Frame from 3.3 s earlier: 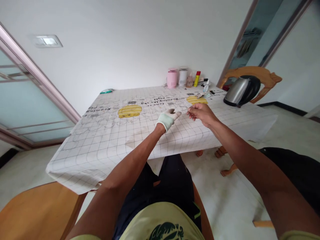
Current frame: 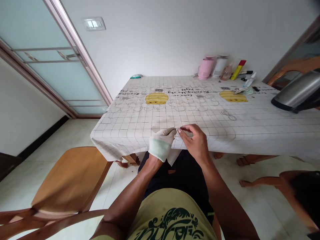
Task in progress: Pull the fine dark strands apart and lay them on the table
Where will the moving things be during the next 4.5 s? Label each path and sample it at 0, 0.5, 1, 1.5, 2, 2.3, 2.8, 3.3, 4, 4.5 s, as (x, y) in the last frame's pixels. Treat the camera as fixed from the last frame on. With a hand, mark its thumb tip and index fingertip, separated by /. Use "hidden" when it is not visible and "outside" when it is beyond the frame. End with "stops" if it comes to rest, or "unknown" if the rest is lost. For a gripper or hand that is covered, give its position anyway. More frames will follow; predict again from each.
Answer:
single fine dark strand: (177, 130) (177, 128) (180, 128) (181, 130) (183, 130) (181, 130) (181, 138) (180, 141) (180, 141) (177, 143)
left hand: (175, 130)/(177, 130) (173, 132)/(173, 124) (173, 136)/(177, 127) (176, 142)/(180, 132) (174, 136)/(171, 125) (176, 138)/(175, 129) (176, 141)/(177, 134) (178, 138)/(181, 136) (178, 135)/(181, 139) (174, 138)/(178, 143)
right hand: (180, 130)/(180, 129) (180, 129)/(177, 129) (185, 130)/(179, 130) (185, 131)/(181, 137) (193, 130)/(190, 124) (185, 130)/(181, 122) (185, 129)/(178, 129) (179, 133)/(178, 133) (180, 133)/(179, 134) (181, 144)/(181, 150)

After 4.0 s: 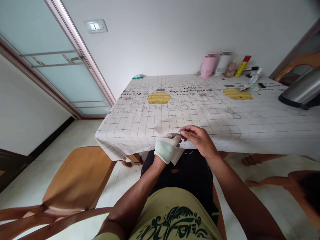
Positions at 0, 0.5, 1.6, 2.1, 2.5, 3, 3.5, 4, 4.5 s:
single fine dark strand: (182, 141) (180, 142) (182, 146) (183, 147) (185, 146) (185, 149) (183, 147) (183, 148) (188, 151)
left hand: (181, 135)/(184, 138) (177, 138)/(181, 143) (179, 141)/(181, 140) (179, 144)/(181, 141) (183, 143)/(183, 141) (187, 152)/(190, 152) (180, 143)/(182, 140) (181, 146)/(183, 143) (187, 152)/(190, 152)
right hand: (182, 132)/(181, 133) (184, 143)/(184, 149) (187, 147)/(188, 154) (187, 148)/(188, 155) (189, 146)/(190, 152) (187, 146)/(183, 145) (186, 150)/(182, 152) (189, 152)/(185, 156) (190, 149)/(185, 148)

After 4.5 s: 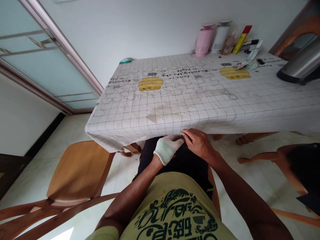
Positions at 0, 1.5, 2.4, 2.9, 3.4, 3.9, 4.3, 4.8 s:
single fine dark strand: (182, 137) (161, 134) (156, 136) (147, 135) (141, 126) (126, 123) (119, 110) (116, 106)
left hand: (182, 138)/(185, 138) (152, 138)/(157, 140) (131, 125)/(135, 124) (137, 137)/(143, 141) (139, 132)/(142, 129) (123, 131)/(131, 132) (131, 142)/(138, 141) (129, 141)/(135, 140)
right hand: (185, 135)/(180, 135) (172, 131)/(167, 131) (164, 139)/(161, 145) (158, 126)/(152, 127) (142, 120)/(139, 122) (130, 115)/(129, 117) (119, 106)/(120, 108) (118, 105)/(118, 105)

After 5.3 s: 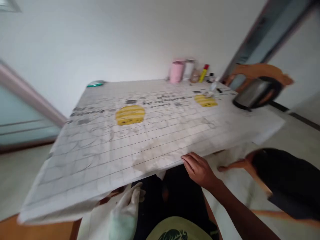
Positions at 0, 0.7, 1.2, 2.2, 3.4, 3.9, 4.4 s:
bunch of fine dark strands: hidden (210, 123) (212, 123) (200, 128) (216, 137) (225, 125) (216, 118)
left hand: (138, 189)/(142, 186) (156, 184)/(160, 181) (166, 171)/(169, 167) (199, 129)/(192, 122) (216, 136)/(209, 129) (232, 114)/(226, 112) (218, 115)/(216, 116)
right hand: (187, 163)/(181, 161) (216, 125)/(215, 127) (217, 126)/(215, 127) (206, 125)/(205, 125) (227, 134)/(225, 133) (240, 135)/(238, 136) (233, 134)/(233, 136)

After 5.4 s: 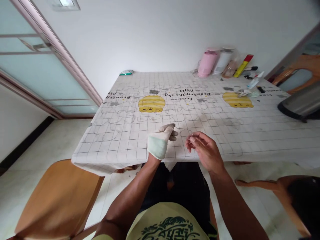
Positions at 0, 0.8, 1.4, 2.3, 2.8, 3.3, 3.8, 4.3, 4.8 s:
single fine dark strand: (185, 135) (174, 138) (170, 139) (169, 140) (168, 139) (166, 137) (165, 137) (163, 140) (165, 143)
left hand: (172, 126)/(174, 125) (171, 139)/(173, 135) (164, 144)/(168, 137) (165, 145)/(169, 140) (164, 143)/(167, 139) (159, 138)/(161, 134) (162, 138)/(166, 138) (162, 137)/(164, 135) (164, 140)/(166, 139)
right hand: (191, 139)/(189, 139) (177, 140)/(174, 142) (173, 143)/(170, 141) (173, 140)/(169, 139) (174, 141)/(167, 141) (172, 142)/(169, 138) (167, 138)/(166, 139) (163, 145)/(162, 147) (167, 146)/(164, 151)

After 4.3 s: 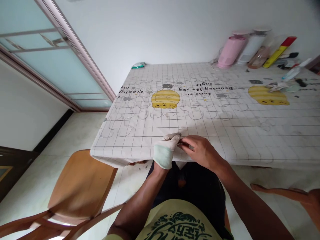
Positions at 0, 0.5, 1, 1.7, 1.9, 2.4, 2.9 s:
single fine dark strand: (180, 140) (182, 143) (189, 140) (185, 143) (183, 144) (178, 142) (163, 139)
left hand: (179, 136)/(181, 134) (181, 139)/(182, 138) (193, 148)/(195, 149) (179, 146)/(181, 152) (177, 145)/(180, 149) (167, 146)/(169, 143) (150, 154)/(154, 149)
right hand: (180, 145)/(179, 147) (185, 147)/(181, 151) (192, 137)/(187, 135) (191, 147)/(184, 142) (190, 149)/(182, 144) (190, 146)/(183, 142) (173, 135)/(171, 135)

